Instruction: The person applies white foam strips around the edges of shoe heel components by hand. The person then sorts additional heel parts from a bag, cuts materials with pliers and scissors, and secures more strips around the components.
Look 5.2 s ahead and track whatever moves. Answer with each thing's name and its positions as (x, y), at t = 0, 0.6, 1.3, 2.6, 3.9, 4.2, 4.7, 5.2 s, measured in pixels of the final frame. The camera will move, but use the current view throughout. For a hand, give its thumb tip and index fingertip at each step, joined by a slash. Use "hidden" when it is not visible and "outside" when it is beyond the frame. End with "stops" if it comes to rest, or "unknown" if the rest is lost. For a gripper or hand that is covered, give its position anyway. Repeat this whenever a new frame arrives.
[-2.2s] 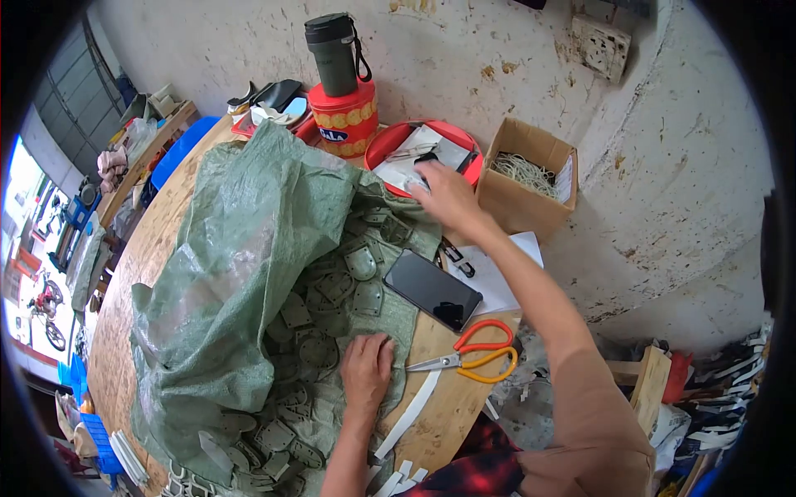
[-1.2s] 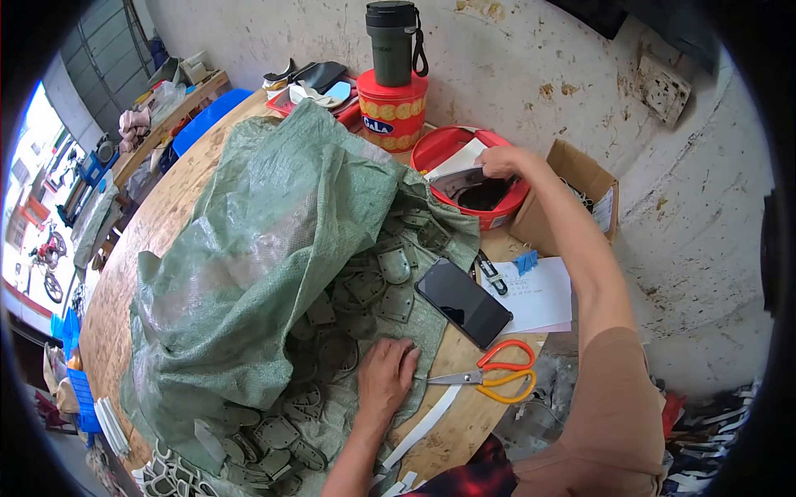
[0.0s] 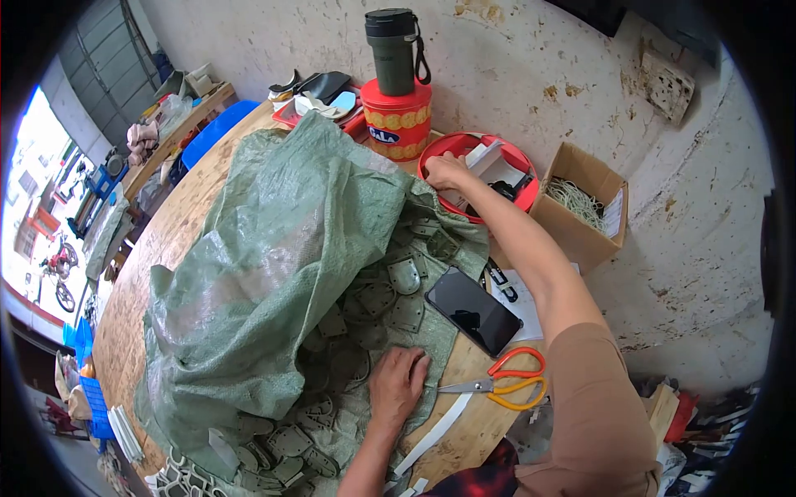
clear plastic piece: (223, 447) (223, 447) (223, 447) (223, 447) (223, 447) (215, 443) (240, 467) (552, 407)
flat white paper box: (485, 164) (472, 177) stops
left hand: (425, 360)/(420, 354) (430, 366)/(417, 356) outside outside unknown
right hand: (427, 185)/(432, 176) (437, 177)/(444, 184) outside outside unknown

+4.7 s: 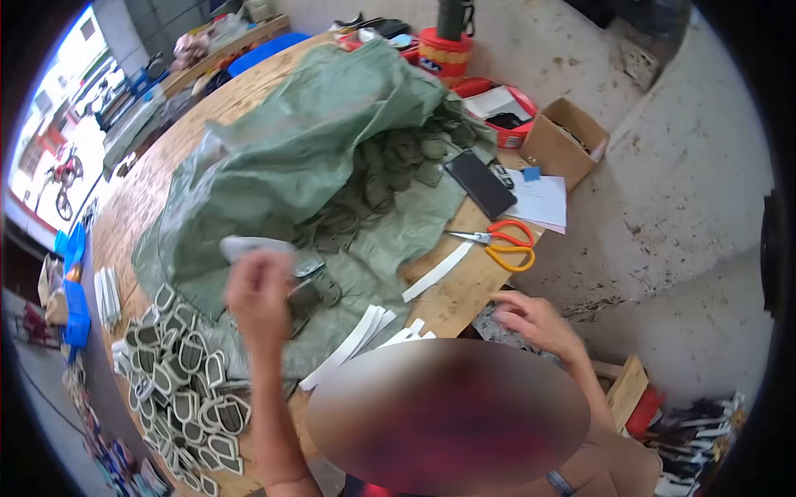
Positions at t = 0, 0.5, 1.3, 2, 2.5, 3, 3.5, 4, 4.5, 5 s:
clear plastic piece: (256, 248) (540, 274) hidden hidden hidden hidden hidden hidden hidden hidden
thin-framed eyeglasses: hidden hidden hidden (482, 37) (400, 248) (329, 318) (255, 389) (320, 400) outside outside
left hand: (285, 265)/(285, 264) (393, 383)/(375, 361) (342, 384)/(321, 372) (343, 388)/(318, 371) (403, 362)/(335, 311) (318, 362)/(317, 352) (234, 398)/(260, 393) (245, 461)/(268, 441) outside outside
right hand: (505, 321)/(498, 294) (553, 271)/(551, 266) (487, 102)/(487, 100) (508, 59)/(506, 60) (410, 222)/(400, 225) (354, 337)/(339, 312) (345, 393)/(333, 387) (399, 368)/(386, 365) (467, 474)/(465, 468) (502, 492)/outside

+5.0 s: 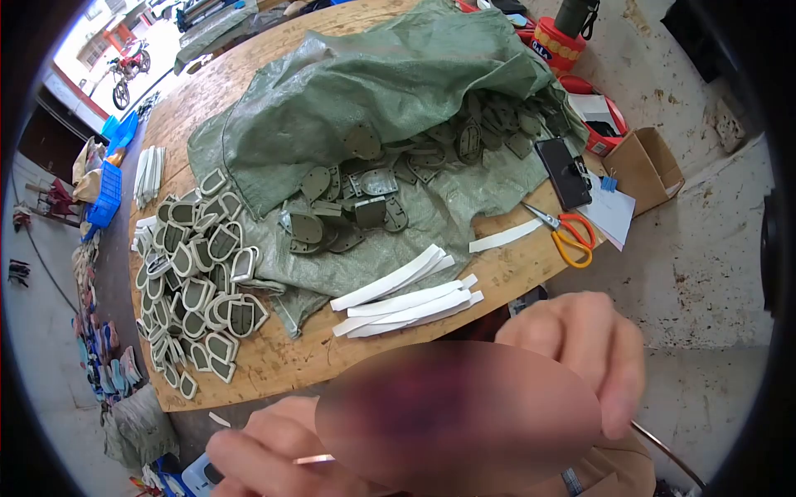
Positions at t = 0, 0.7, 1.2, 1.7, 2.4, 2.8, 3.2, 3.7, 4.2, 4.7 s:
olive green heel piece: (369, 212) (369, 212) (369, 212) (369, 212) (369, 212) (369, 212) (370, 201) (381, 310) (391, 324) (391, 325)
white foam strip: hidden hidden hidden (356, 310) (399, 269) (474, 220) (462, 237) (410, 299) (445, 341) (443, 342)
thin-framed eyeglasses: (647, 436) (561, 453) hidden hidden hidden hidden hidden hidden hidden hidden
left hand: outside outside outside (316, 361)/(311, 355) (374, 334)/(367, 322) (397, 227)/(368, 201) (376, 210)/(358, 194) (388, 318)/(387, 303) (393, 329)/(395, 314) (394, 329)/(395, 315)
right hand: (602, 436)/(601, 436) (609, 472)/(595, 470) (627, 475)/(622, 475) (376, 309)/(375, 300) (413, 263)/(410, 261) (482, 208)/(475, 201) (470, 232)/(465, 227) (411, 294)/(405, 292) (401, 316)/(405, 321) (401, 317)/(405, 322)

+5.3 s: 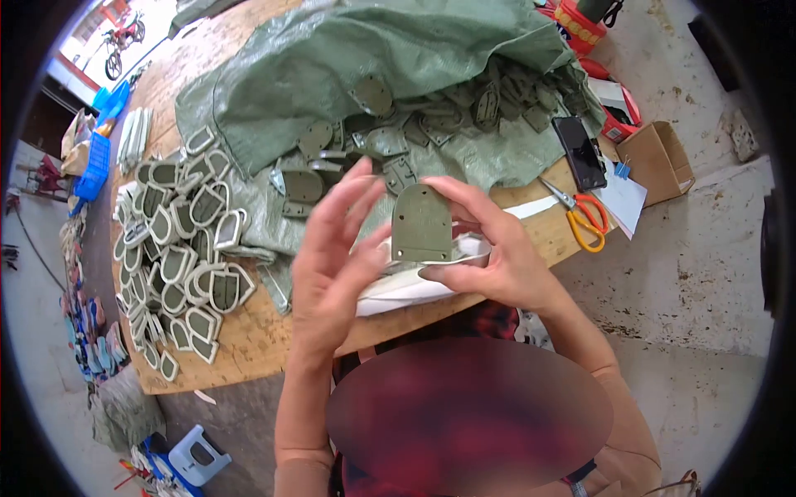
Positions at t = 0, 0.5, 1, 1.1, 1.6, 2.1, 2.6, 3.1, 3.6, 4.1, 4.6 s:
olive green heel piece: (422, 224) (386, 279) (396, 309) (394, 299) (405, 271) (397, 254) (400, 271) (415, 241) (409, 264) (408, 257) (411, 282)
white foam strip: (466, 248) (350, 216) (440, 207) (423, 229) (439, 235) (430, 222) (439, 233) (439, 238) (426, 241) (392, 264) (402, 282)
left hand: (388, 256)/(381, 190) (383, 256)/(361, 226) (394, 288)/(379, 276) (389, 284)/(377, 269) (378, 279)/(381, 257) (417, 282)/(365, 244) (385, 268)/(385, 258) (405, 249)/(401, 231) (403, 263)/(397, 248) (420, 272)/(410, 245) (421, 288)/(423, 267)
right hand: (436, 277)/(426, 193) (431, 256)/(407, 235) (410, 235)/(390, 237) (417, 233)/(398, 232) (424, 247)/(405, 238) (420, 255)/(395, 233) (439, 234)/(415, 234) (436, 246)/(425, 223) (448, 240)/(429, 231) (443, 253)/(431, 234) (437, 272)/(437, 272)

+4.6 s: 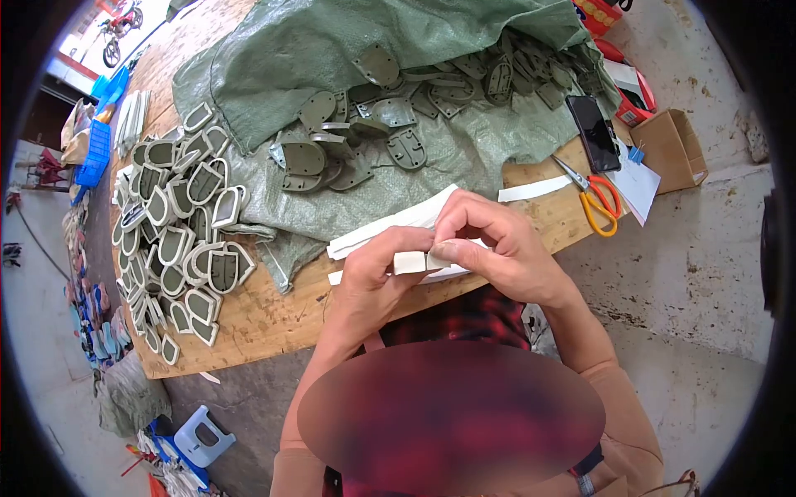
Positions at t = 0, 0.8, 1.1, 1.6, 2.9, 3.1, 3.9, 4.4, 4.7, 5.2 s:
olive green heel piece: (418, 261) (404, 255) (406, 263) (398, 227) (441, 301) (443, 298) (437, 290) (431, 289) (409, 266) (394, 219)
white foam strip: (409, 262) (398, 256) (402, 264) (382, 206) (457, 325) (465, 315) (412, 309) (441, 255) (392, 237) (386, 192)
left hand: (429, 268)/(432, 245) (419, 261)/(421, 234) (418, 267)/(422, 241) (408, 220)/(411, 205) (431, 302)/(426, 291) (427, 294)/(425, 286) (407, 285)/(417, 292) (433, 293)/(441, 299) (407, 258)/(422, 255) (384, 223)/(402, 211)
right hand: (447, 252)/(447, 252) (433, 260)/(434, 243) (436, 263)/(433, 248) (413, 269)/(412, 190) (431, 336)/(401, 268) (429, 339)/(407, 271) (447, 330)/(416, 271) (444, 281)/(394, 273) (412, 218)/(372, 228) (411, 226)/(398, 177)

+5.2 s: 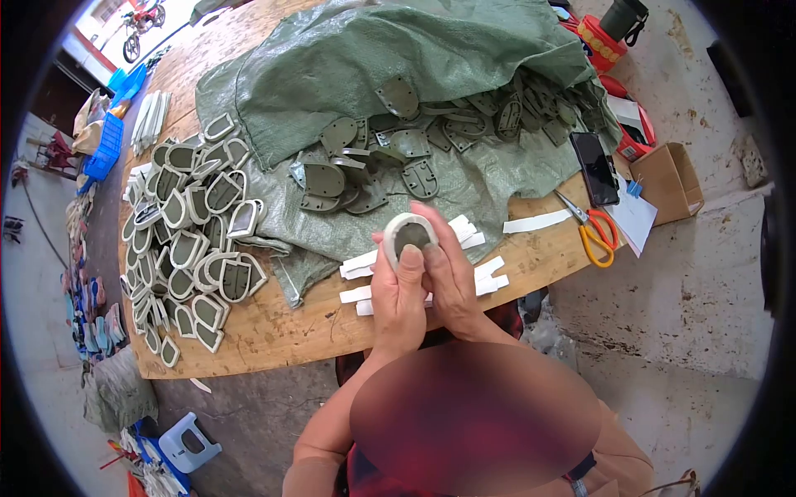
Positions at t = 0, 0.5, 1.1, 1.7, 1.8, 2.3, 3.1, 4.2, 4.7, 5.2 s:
olive green heel piece: (412, 244) (411, 250) (433, 275) (439, 301) (448, 311) (444, 285) (437, 243) (428, 256) (432, 243) (420, 254)
white foam strip: (405, 219) (402, 226) (432, 260) (437, 282) (461, 321) (436, 263) (428, 222) (411, 242) (423, 227) (429, 243)
left hand: (404, 246)/(418, 237) (414, 253)/(426, 246) (382, 259)/(416, 263) (426, 302)/(427, 306) (431, 306)/(430, 309) (432, 286)/(436, 285) (430, 253)/(430, 252) (384, 235)/(414, 254) (425, 252)/(425, 226) (407, 271)/(407, 247)
right hand: (426, 251)/(416, 205) (420, 234)/(397, 220) (438, 273)/(433, 254) (437, 273)/(439, 281) (427, 292)/(446, 293) (438, 266)/(452, 277) (458, 211)/(441, 219) (437, 220)/(415, 217) (453, 216)/(433, 204) (416, 240)/(401, 233)

